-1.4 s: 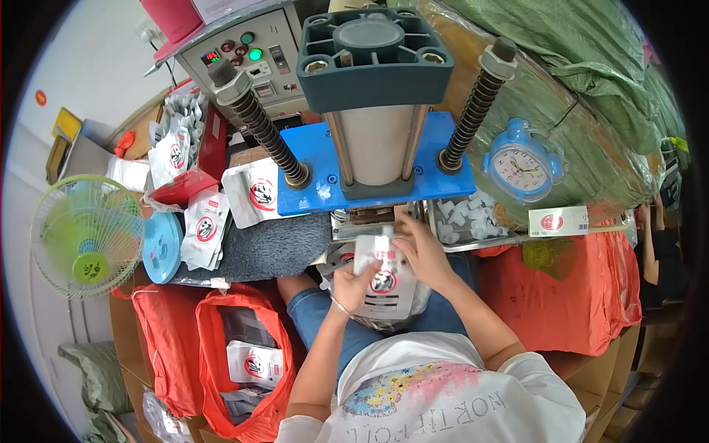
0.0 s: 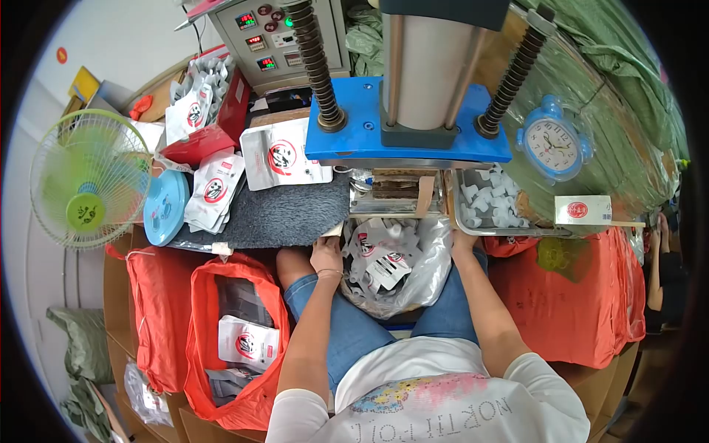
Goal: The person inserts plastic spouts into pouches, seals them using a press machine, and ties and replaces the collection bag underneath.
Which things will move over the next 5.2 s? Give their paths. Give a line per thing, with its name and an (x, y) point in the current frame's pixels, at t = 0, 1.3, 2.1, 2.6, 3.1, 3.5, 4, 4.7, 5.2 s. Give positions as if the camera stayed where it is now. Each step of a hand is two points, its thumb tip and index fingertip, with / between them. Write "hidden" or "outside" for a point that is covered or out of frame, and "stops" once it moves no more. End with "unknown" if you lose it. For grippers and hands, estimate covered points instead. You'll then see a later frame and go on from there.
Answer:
clear plastic bag of pouches: (393, 268) (377, 273) (394, 264) (396, 263) (393, 268) (398, 269) (397, 277) (402, 274) (406, 276)
left hand: (336, 242)/(336, 241) (361, 269)/(360, 267) (382, 262)/(380, 259) (378, 263)/(376, 251) (376, 249)/(376, 252) (363, 243)/(368, 247) (370, 241)/(370, 240) (368, 233)/(370, 231) (373, 237)/(378, 242)
right hand: (452, 217)/(454, 212) (370, 264)/(361, 260) (384, 251)/(382, 257) (387, 245)/(381, 248) (385, 265)/(376, 259) (399, 268)/(393, 269) (371, 248)/(365, 247) (378, 239)/(374, 241) (379, 248)/(379, 243)

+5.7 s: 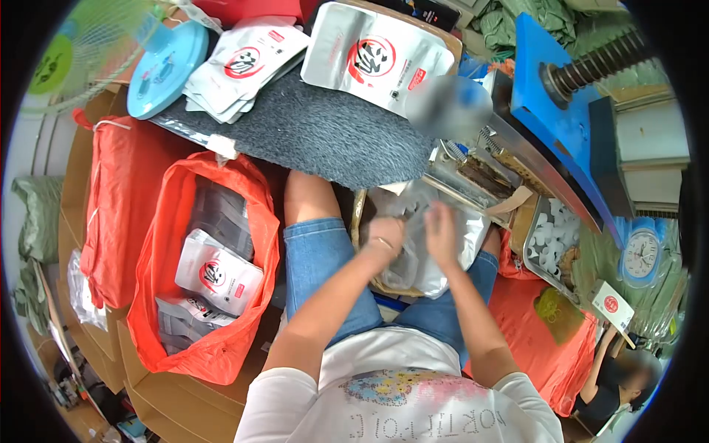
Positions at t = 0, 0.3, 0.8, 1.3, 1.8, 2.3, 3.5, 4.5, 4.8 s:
clear plastic bag of pouches: (408, 238) (411, 246) (425, 232) (110, 187) (78, 286) stops
clear plastic liner bag: (468, 236) (468, 236) (468, 236) (468, 236) (468, 236) (426, 240) (446, 251) (411, 232) (423, 239)
left hand: (395, 230)/(395, 227) (389, 328)/(387, 328) (392, 340)/(395, 328) unknown
right hand: (429, 212)/(434, 200) (446, 176)/(451, 163) (447, 286)/(446, 284) unknown

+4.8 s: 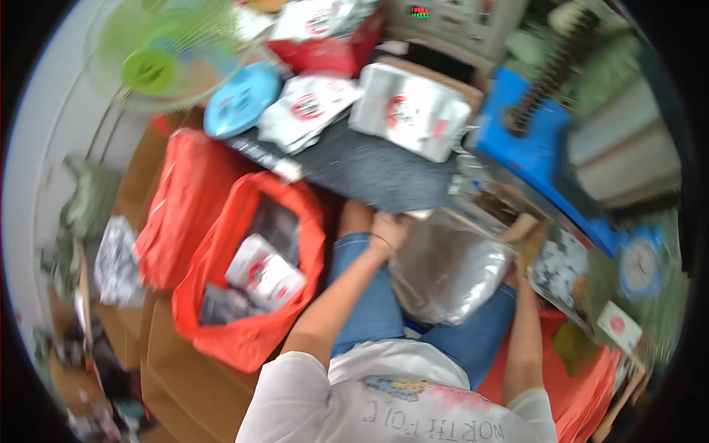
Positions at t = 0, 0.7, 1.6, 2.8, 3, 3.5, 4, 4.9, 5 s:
clear plastic liner bag: (449, 269) (436, 278) (485, 292) stops
stack of white printed pouches: (264, 274) (259, 289) (414, 282) (392, 134) (376, 136) (399, 171) (398, 144) stops
white printed pouch: hidden hidden hidden hidden hidden hidden (505, 249) (528, 283) (539, 269)
white plastic spout: hidden hidden hidden hidden hidden hidden (555, 241) (505, 247) (509, 228)
left hand: (407, 219)/(405, 214) (257, 280)/(262, 265) (403, 288)/(371, 253) (372, 126)/(349, 98) (366, 120)/(335, 84) (419, 233)/(430, 199) (428, 236)/(423, 228) (479, 266)/(471, 271) (478, 250)/(473, 250)
right hand: (516, 251)/(519, 246) (405, 301)/(401, 297) (437, 285)/(442, 271) (495, 343)/(493, 341) (589, 365)/(589, 362) (586, 361)/(587, 359) (553, 245)/(560, 236) (507, 244)/(503, 243) (520, 244)/(525, 235)

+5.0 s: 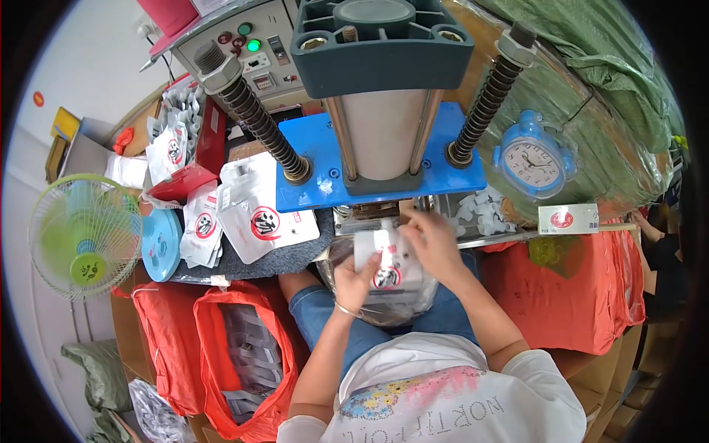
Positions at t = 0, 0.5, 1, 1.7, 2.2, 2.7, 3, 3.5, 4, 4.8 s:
white printed pouch: (387, 264) (382, 241) (382, 241) hidden hidden hidden hidden hidden hidden hidden
white printed pouch: hidden hidden (387, 275) (381, 242) (381, 242) hidden hidden hidden hidden hidden
white printed pouch: hidden hidden hidden hidden (385, 273) (384, 247) (387, 245) (387, 245) hidden hidden
white printed pouch: hidden hidden hidden hidden hidden hidden hidden (387, 275) (381, 246) (377, 230)
white plastic spout: hidden hidden hidden hidden (400, 233) (377, 207) hidden hidden hidden hidden
white plastic spout: hidden hidden hidden hidden hidden hidden (451, 212) (402, 246) hidden hidden
left hand: (378, 256)/(378, 256) (327, 228)/(288, 217) (371, 281)/(362, 280) (330, 230)/(297, 219) (371, 277)/(362, 279) (372, 234)/(369, 237) (326, 248)/(296, 226) (380, 281)/(370, 281) (370, 234)/(369, 237) (369, 278)/(356, 282)
right hand: (405, 229)/(406, 218) (451, 209)/(455, 203) (413, 235)/(404, 235) (454, 200)/(450, 192) (413, 226)/(401, 212) (462, 234)/(459, 223) (453, 217)/(455, 204) (407, 250)/(393, 249) (453, 204)/(454, 194) (412, 229)/(400, 218)

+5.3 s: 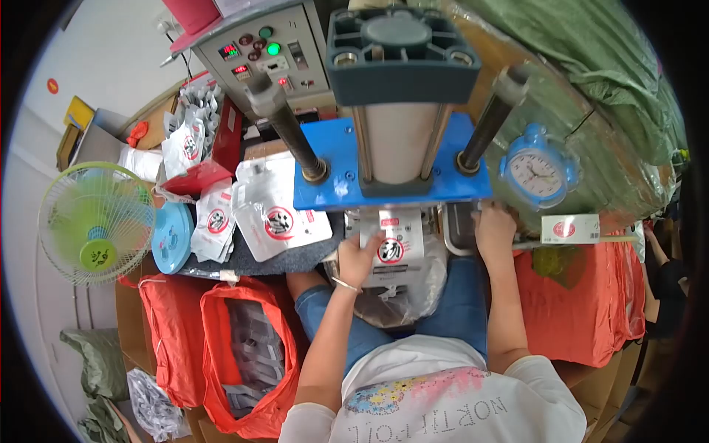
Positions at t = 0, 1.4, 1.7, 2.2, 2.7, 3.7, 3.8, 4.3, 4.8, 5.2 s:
white printed pouch: hidden hidden (315, 266) (394, 276) (393, 251) hidden hidden hidden hidden hidden
white printed pouch: hidden hidden hidden hidden hidden (400, 273) (395, 268) (394, 249) (394, 249) hidden
white plastic spout: hidden hidden (450, 219) (402, 236) hidden hidden hidden hidden hidden hidden
white plastic spout: hidden hidden hidden hidden hidden hidden hidden hidden (409, 229) (384, 211)
left hand: (381, 235)/(377, 240) (354, 231)/(339, 232) (329, 272)/(323, 269) (386, 273)/(381, 276) (331, 241)/(305, 224) (391, 262)/(385, 273) (380, 255)/(379, 263) (321, 229)/(289, 212) (377, 273)/(366, 275) (379, 237)/(378, 244)
right hand: (477, 209)/(479, 201) (461, 222)/(461, 212) (452, 224)/(448, 216) (407, 238)/(399, 234) (460, 207)/(461, 198) (403, 232)/(401, 225) (410, 229)/(408, 220) (457, 207)/(458, 197) (419, 226)/(407, 214) (461, 219)/(461, 206)

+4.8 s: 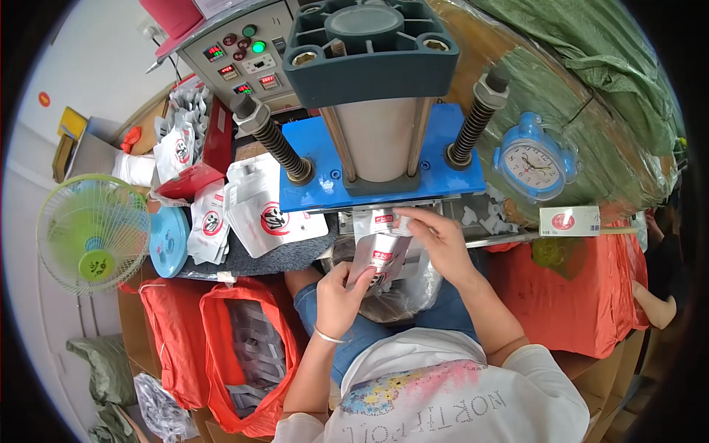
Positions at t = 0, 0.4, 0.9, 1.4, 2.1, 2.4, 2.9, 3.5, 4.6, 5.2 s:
white printed pouch: (378, 266) (379, 248) (378, 242) (378, 242) hidden hidden hidden hidden hidden hidden
white printed pouch: hidden hidden (310, 249) (386, 269) (386, 247) (386, 247) hidden hidden hidden hidden
white printed pouch: hidden hidden hidden hidden hidden (299, 252) (372, 270) (379, 274) (371, 244) (371, 244)
white printed pouch: hidden hidden hidden hidden hidden hidden hidden hidden (298, 237) (386, 267)
white plastic spout: (401, 226) (377, 207) hidden hidden hidden hidden hidden hidden hidden hidden
white plastic spout: hidden hidden (450, 207) (392, 231) hidden hidden hidden hidden hidden hidden
white plastic spout: hidden hidden hidden hidden hidden hidden (440, 230) (446, 215) hidden (382, 207)
left hand: (370, 271)/(359, 273) (373, 234)/(372, 240) (324, 268)/(317, 255) (382, 271)/(378, 275) (333, 247)/(297, 222) (315, 261)/(312, 255) (370, 264)/(365, 261) (381, 268)/(377, 266) (338, 262)/(316, 242) (382, 265)/(377, 270)
right hand: (411, 222)/(398, 210) (456, 213)/(456, 199) (451, 213)/(451, 200) (398, 234)/(384, 220) (454, 203)/(451, 187) (454, 198)/(456, 190) (446, 217)/(449, 213) (440, 222)/(439, 205) (458, 202)/(460, 192) (404, 229)/(396, 223)

